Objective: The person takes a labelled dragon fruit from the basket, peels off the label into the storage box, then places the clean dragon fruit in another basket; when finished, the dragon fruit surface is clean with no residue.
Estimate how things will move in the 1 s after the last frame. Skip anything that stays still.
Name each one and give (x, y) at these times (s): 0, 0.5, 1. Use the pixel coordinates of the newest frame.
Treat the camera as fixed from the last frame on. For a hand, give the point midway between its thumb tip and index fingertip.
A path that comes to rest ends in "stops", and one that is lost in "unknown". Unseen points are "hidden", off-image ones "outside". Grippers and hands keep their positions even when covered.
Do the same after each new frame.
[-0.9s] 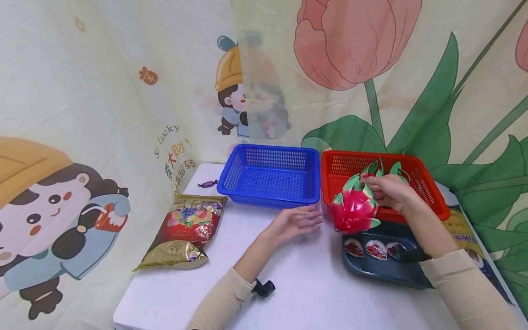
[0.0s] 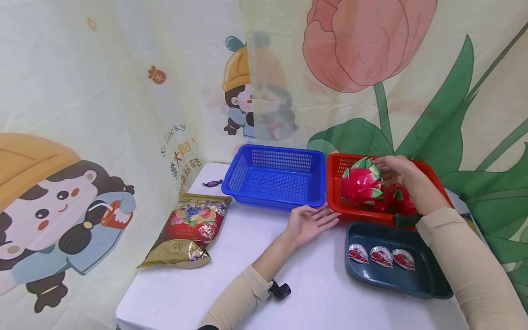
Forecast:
pink dragon fruit with green tips: (361, 184) (355, 186) (349, 185)

